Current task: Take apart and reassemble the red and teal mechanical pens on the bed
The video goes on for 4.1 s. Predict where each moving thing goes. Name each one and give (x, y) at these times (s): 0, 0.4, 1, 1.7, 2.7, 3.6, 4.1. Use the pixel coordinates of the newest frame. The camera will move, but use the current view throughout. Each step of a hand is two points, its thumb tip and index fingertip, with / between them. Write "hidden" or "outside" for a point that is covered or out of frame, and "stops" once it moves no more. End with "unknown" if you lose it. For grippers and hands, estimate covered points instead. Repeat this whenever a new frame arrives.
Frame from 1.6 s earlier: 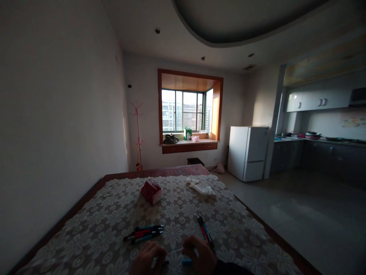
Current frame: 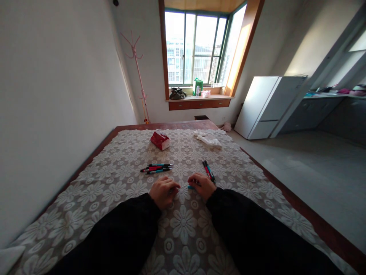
teal pen barrel: (190, 187) (190, 187) (190, 187) (190, 187) (196, 178) (190, 185) (193, 180)
black pen grip section: (173, 190) (173, 189) (173, 190) (172, 187) (171, 187) (172, 187) (172, 181)
left hand: (176, 190)/(180, 190) (176, 191)/(180, 190) (178, 189)/(180, 189) (177, 186)/(179, 186) (176, 185)/(178, 186) (181, 190)/(178, 174) (172, 183)/(175, 181)

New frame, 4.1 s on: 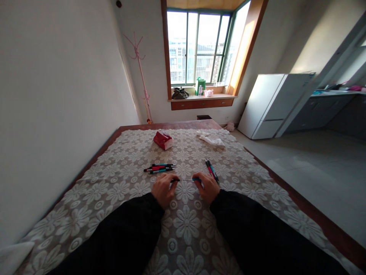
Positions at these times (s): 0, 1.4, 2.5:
teal pen barrel: (196, 180) (190, 189) (189, 187)
black pen grip section: (175, 181) (180, 190) (179, 187)
left hand: (175, 182)/(178, 181) (184, 192)/(185, 189) (182, 189)/(184, 188)
right hand: (196, 181)/(192, 179) (189, 189)/(189, 190) (187, 189)/(191, 189)

